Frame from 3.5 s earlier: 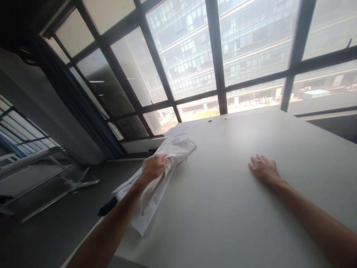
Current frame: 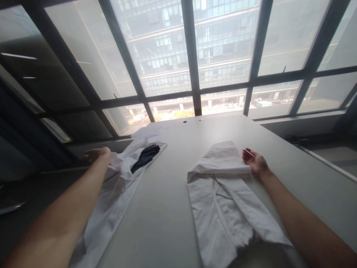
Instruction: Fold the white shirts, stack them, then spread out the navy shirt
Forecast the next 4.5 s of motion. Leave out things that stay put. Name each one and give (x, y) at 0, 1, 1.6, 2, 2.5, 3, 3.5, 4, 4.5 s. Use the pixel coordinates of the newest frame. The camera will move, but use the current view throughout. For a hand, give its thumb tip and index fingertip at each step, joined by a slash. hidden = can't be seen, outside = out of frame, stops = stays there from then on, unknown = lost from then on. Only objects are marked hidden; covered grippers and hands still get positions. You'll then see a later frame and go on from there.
white shirt: (226, 197) (224, 198) (218, 187) (218, 188) (212, 188) stops
right hand: (249, 152)/(249, 149) (250, 152)/(249, 148) (250, 153)/(249, 149) (249, 153)/(248, 149) (245, 151)/(246, 149) (245, 152)/(245, 149) (245, 152)/(245, 149) (244, 152)/(245, 150) (236, 148)/(233, 148)

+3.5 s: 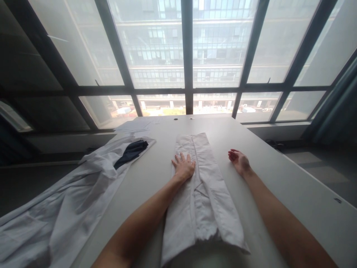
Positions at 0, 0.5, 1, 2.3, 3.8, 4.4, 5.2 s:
white shirt: (200, 188) (200, 188) (200, 188) (199, 190) (210, 188) (217, 186) (235, 174)
left hand: (194, 162)/(188, 155) (194, 162)/(188, 155) (194, 162)/(188, 155) (194, 162)/(189, 155) (194, 161)/(189, 155) (202, 160)/(198, 150) (207, 165)/(210, 164)
right hand: (233, 152)/(233, 150) (233, 152)/(233, 150) (226, 148)/(223, 148) (200, 173)/(198, 171) (233, 157)/(234, 160) (219, 166)/(221, 158) (232, 159)/(232, 160)

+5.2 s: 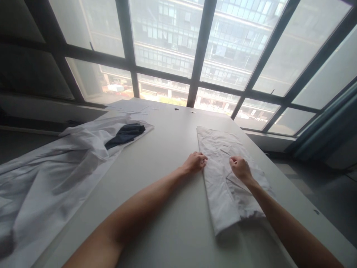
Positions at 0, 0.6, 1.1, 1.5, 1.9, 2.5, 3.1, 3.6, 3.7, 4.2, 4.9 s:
white shirt: (229, 175) (230, 172) (222, 173) (220, 174) (216, 172) (211, 170) (210, 170) (211, 170) (211, 170) stops
left hand: (205, 162)/(208, 161) (178, 138)/(182, 137) (185, 140)/(188, 140) (206, 164)/(203, 155) (204, 164)/(200, 153) (197, 160)/(194, 151) unknown
right hand: (230, 160)/(229, 161) (206, 158)/(205, 152) (172, 190)/(163, 176) (226, 161)/(223, 156) (230, 163)/(234, 158) (229, 163)/(232, 158) (226, 161)/(229, 155) (225, 161)/(229, 155) (226, 160)/(230, 153) (227, 164)/(225, 151) (234, 156)/(231, 157)

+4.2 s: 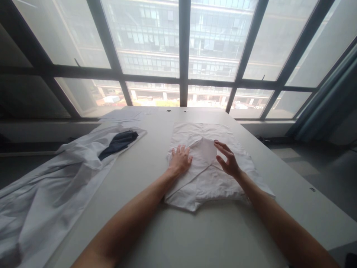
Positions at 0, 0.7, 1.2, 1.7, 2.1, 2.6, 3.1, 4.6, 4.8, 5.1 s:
left hand: (192, 155)/(191, 149) (200, 163)/(200, 155) (199, 162)/(201, 161) (202, 162)/(202, 153) (200, 164)/(204, 159) (163, 147)/(170, 148) unknown
right hand: (216, 157)/(213, 145) (226, 148)/(224, 149) (226, 149)/(224, 150) (224, 150)/(222, 151) (224, 150)/(222, 151) (225, 150)/(223, 151) (222, 151)/(220, 152) (185, 148)/(186, 153) (186, 144)/(188, 151) (246, 137)/(241, 138)

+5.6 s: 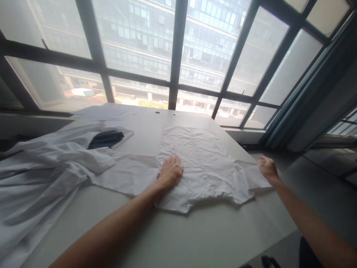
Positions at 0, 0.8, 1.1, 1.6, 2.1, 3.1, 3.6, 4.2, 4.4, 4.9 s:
left hand: (181, 167)/(180, 159) (181, 166)/(179, 158) (190, 170)/(190, 167) (203, 192)/(205, 189) (207, 182)/(211, 180) (209, 199)/(212, 186) (209, 198)/(212, 186) (190, 161)/(197, 160) (185, 162)/(190, 161) (170, 155)/(171, 148)
right hand: (254, 160)/(253, 156) (240, 165)/(239, 161) (227, 167)/(226, 170) (228, 185)/(227, 184) (225, 172)/(221, 173) (248, 155)/(239, 151) (227, 158)/(216, 159) (244, 157)/(231, 152) (240, 158)/(227, 154) (245, 158)/(232, 152)

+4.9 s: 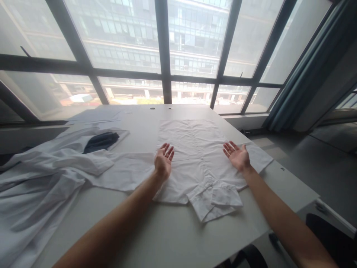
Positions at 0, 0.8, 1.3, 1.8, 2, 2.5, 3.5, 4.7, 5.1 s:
left hand: (165, 150)/(167, 144) (181, 157)/(185, 153) (182, 157)/(184, 153) (182, 157)/(184, 153) (182, 157)/(184, 154) (182, 157)/(184, 155) (183, 157)/(185, 156) (193, 166)/(195, 162) (202, 178)/(205, 172)
right hand: (244, 145)/(231, 140) (252, 149)/(239, 143) (238, 146)/(224, 144) (239, 146)/(225, 144) (245, 147)/(232, 144) (215, 149)/(205, 152) (227, 146)/(220, 145) (235, 145)/(227, 142) (220, 149)/(208, 152)

